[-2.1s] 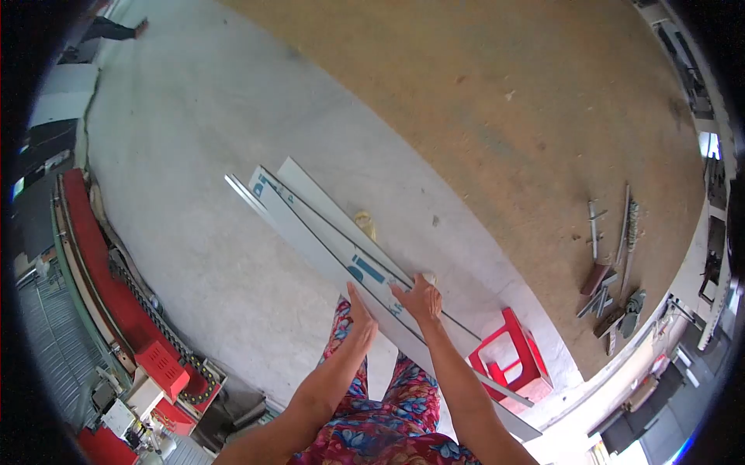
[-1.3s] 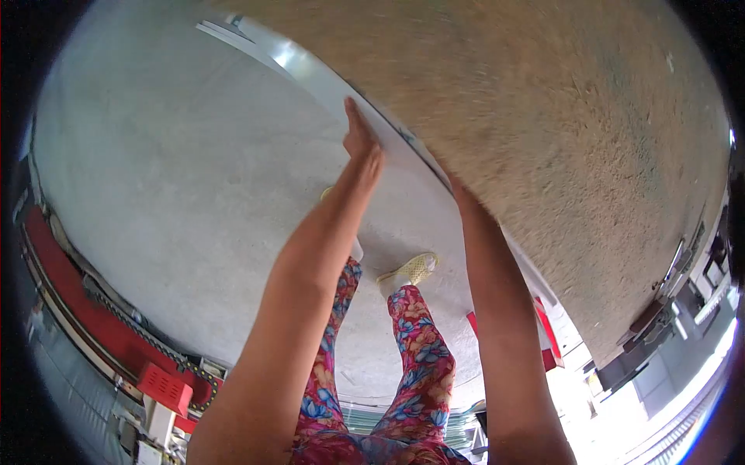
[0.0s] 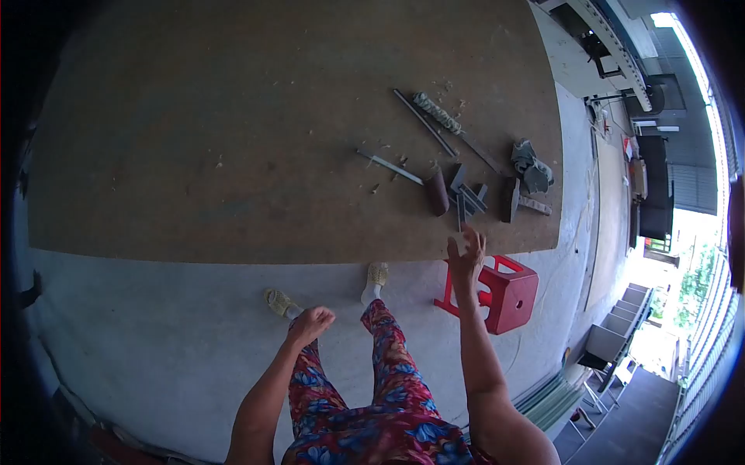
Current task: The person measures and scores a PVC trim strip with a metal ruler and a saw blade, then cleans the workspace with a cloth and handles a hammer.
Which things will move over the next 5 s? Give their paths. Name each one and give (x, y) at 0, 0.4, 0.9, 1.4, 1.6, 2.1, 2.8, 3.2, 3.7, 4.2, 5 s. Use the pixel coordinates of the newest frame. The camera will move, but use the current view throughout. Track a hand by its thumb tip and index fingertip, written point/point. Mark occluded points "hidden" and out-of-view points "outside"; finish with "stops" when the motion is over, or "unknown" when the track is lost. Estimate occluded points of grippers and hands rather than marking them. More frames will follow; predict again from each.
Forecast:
bunch of grey angled trim offcuts: (466, 195) (462, 193) (445, 219) (396, 243) (396, 240) (383, 251) (344, 278) (295, 300) (271, 285) (276, 245) (285, 222)
reddish-brown sanding block: (436, 192) (436, 192) (436, 192) (438, 197) (436, 206) (372, 246) (325, 274) (280, 297) (261, 283) (267, 242) hidden
metal ruler with crosspiece: (390, 166) (390, 166) (390, 166) (390, 166) (390, 166) (390, 166) (387, 161) (389, 160) (403, 153) stops
left hand: (333, 317)/(331, 318) (439, 247)/(433, 245) (474, 222)/(463, 218) (412, 238)/(408, 237) (413, 239)/(405, 235) (387, 238)/(383, 230) (339, 268)/(337, 265) (286, 294)/(288, 291) (269, 278)/(270, 282) (276, 239)/(275, 242) (274, 206)/(278, 208)
right hand: (451, 241)/(465, 223) (470, 211)/(479, 196) (468, 247)/(471, 225) (442, 211)/(455, 197) (437, 219)/(445, 205) (418, 209)/(417, 196) (415, 180)/(417, 176) (413, 182)/(413, 175) (415, 182)/(421, 173) stops

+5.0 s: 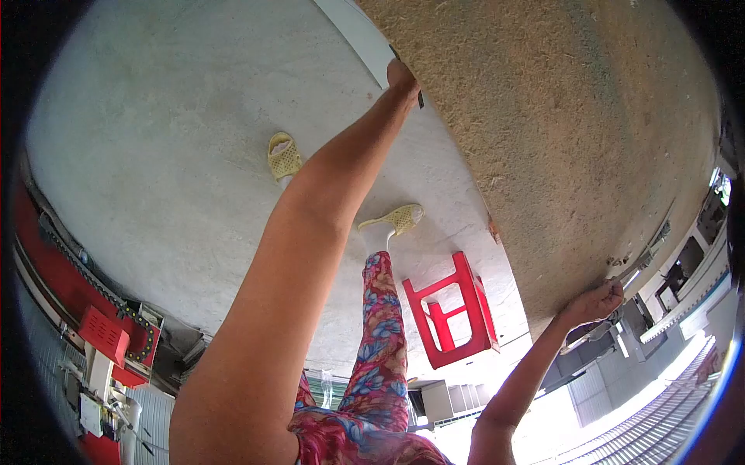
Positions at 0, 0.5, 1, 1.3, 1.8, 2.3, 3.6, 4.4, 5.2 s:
bunch of grey angled trim offcuts: (412, 84) (371, 56) hidden hidden hidden hidden hidden hidden hidden
metal ruler with crosspiece: (638, 267) (635, 275) (638, 259) (628, 276) (633, 293) (637, 291) (590, 325) (541, 353) (629, 319)
thin dark trim strip: (650, 243) (650, 243) (650, 243) (650, 243) (650, 243) (654, 252) (312, 115) hidden hidden
saw blade with cloth-wrapped handle: (638, 272) (638, 272) (638, 272) (638, 272) (638, 272) (638, 272) (638, 272) (638, 272) (626, 305)
left hand: (429, 54)/(424, 61) (372, 114)/(356, 107) (376, 284)/(370, 271) (496, 360)/(486, 341) (535, 370)/(529, 355) (569, 360)/(557, 341) (311, 191)/(296, 176) (569, 359)/(560, 348) (625, 354)/(611, 353)
right hand: (611, 284)/(616, 281) (610, 281)/(614, 278) (613, 288)/(617, 284) (611, 307)/(613, 300) (619, 319)/(620, 312) (622, 321)/(622, 317) (563, 371)/(569, 357) (635, 318)/(644, 313) (625, 373)/(636, 367)

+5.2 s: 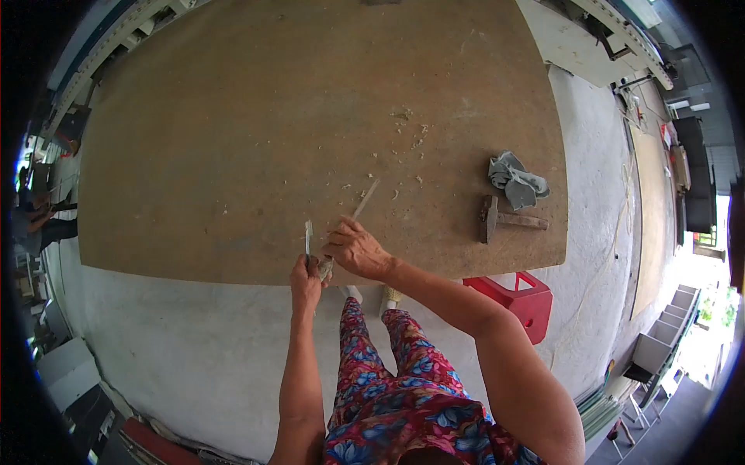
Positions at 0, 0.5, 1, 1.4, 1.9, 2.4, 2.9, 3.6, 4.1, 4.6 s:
metal ruler with crosspiece: (309, 249) (272, 243) (273, 246) (273, 246) (275, 243) (300, 239) (348, 219) (447, 184) (389, 212) (331, 281)
saw blade with cloth-wrapped handle: (347, 227) (284, 243) (289, 250) (288, 250) (287, 247) (310, 241) (356, 227) (430, 207) (382, 228) (335, 294)
grey cloth: (517, 180) (517, 180) (517, 180) (517, 180) (517, 180) (517, 180) (517, 180) (517, 180) (509, 169) (424, 141)
small metal bits: (361, 205) (364, 201) (367, 209) (353, 214) (351, 219) (373, 239) (470, 234) hidden hidden hidden
left hand: (315, 258)/(319, 263) (273, 248)/(286, 255) (275, 251)/(287, 258) (275, 252)/(287, 259) (276, 251)/(288, 258) (297, 247)/(309, 253) (354, 230)/(358, 242) (450, 198)/(466, 189) (403, 229)/(410, 228) (354, 295)/(358, 292)
right hand: (337, 256)/(328, 250) (365, 203)/(370, 199) (364, 210)/(368, 205) (346, 218)/(351, 208) (344, 228)/(345, 223) (374, 239)/(375, 236) (480, 228)/(471, 232) (465, 216)/(463, 200) (503, 181)/(512, 168) (417, 161)/(415, 145)

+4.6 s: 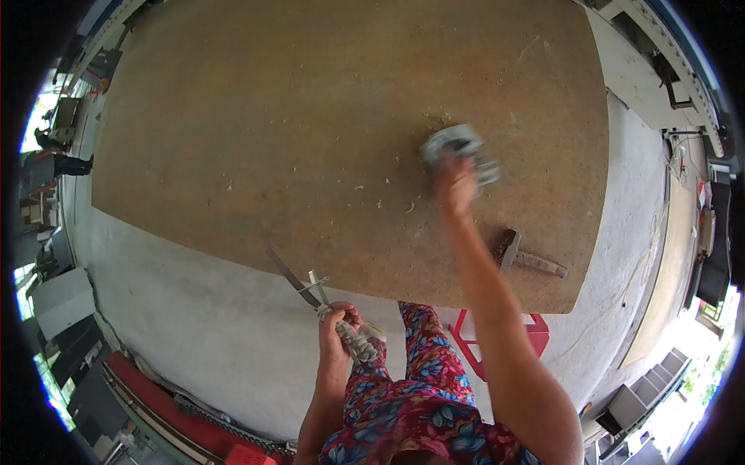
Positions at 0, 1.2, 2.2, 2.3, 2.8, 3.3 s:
metal ruler with crosspiece: (320, 292) (245, 321) (223, 367) (226, 372) (218, 356) (216, 334)
saw blade with cloth-wrapped handle: (321, 307) (251, 338) (231, 381) (233, 386) (224, 369) (221, 347)
grey cloth: (458, 152) (325, 249) (275, 286) (366, 232) (420, 227) (276, 120)
left hand: (340, 312)/(347, 309) (273, 342)/(278, 338) (248, 383)/(250, 381) (249, 388)/(252, 385) (237, 371)/(242, 368) (233, 346)/(236, 344)
right hand: (446, 173)/(446, 155) (366, 239)/(359, 230) (299, 285)/(295, 279) (373, 255)/(372, 252) (414, 238)/(438, 227) (297, 142)/(288, 130)

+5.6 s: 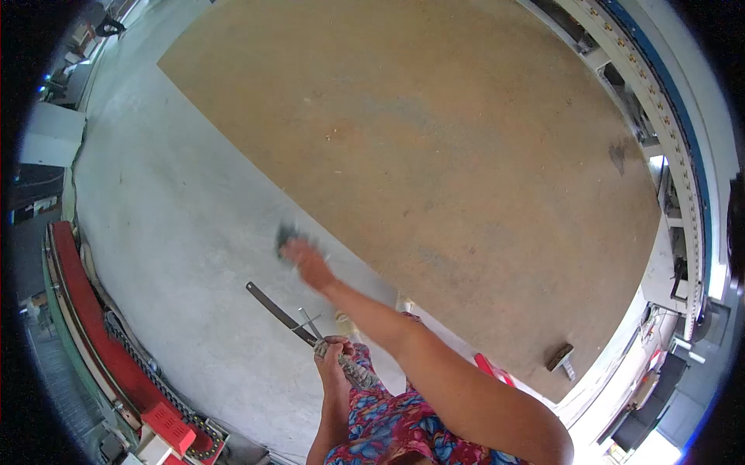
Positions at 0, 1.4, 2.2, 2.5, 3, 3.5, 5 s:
metal ruler with crosspiece: (311, 324) hidden hidden hidden hidden hidden (383, 368)
saw blade with cloth-wrapped handle: (317, 344) hidden outside hidden hidden hidden (382, 378)
grey cloth: (292, 242) (449, 209) stops
hammer with wooden handle: (563, 362) (563, 362) (563, 362) (563, 362) (563, 362) (563, 362) (501, 374)

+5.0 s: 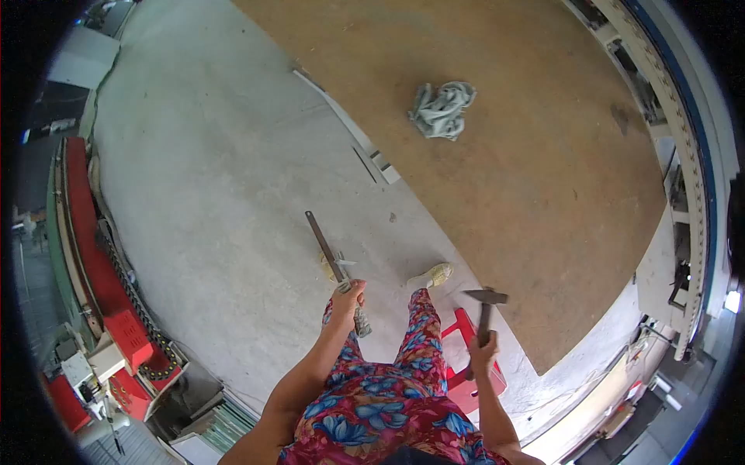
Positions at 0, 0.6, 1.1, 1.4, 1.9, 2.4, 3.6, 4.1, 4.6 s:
metal ruler with crosspiece: (346, 267) (335, 281) (344, 274) (348, 272) (348, 270) hidden hidden (509, 213) hidden
saw blade with cloth-wrapped handle: (342, 280) (335, 292) (345, 283) (348, 281) (348, 280) (326, 258) (360, 229) (503, 229) (437, 251)
hammer with wooden handle: (484, 314) (381, 243) (386, 164) (390, 148) (394, 156) (394, 156) hidden hidden hidden
small metal bits: hidden hidden hidden hidden hidden hidden hidden (386, 245) (349, 284)
left hand: (364, 283)/(359, 285) (348, 289)/(349, 291) (357, 279)/(359, 280) (360, 277)/(363, 278) (360, 276)/(361, 280) (335, 254)/(341, 258) (339, 236)/(376, 230) (359, 232)/(386, 227) (345, 280)/(343, 266)
right hand: (476, 338)/(483, 336) (382, 254)/(385, 259) (386, 172)/(388, 176) (402, 161)/(404, 157) (393, 208)/(395, 207) (345, 269)/(346, 262) (378, 270)/(373, 262) (499, 265)/(496, 260) (449, 280)/(448, 276)

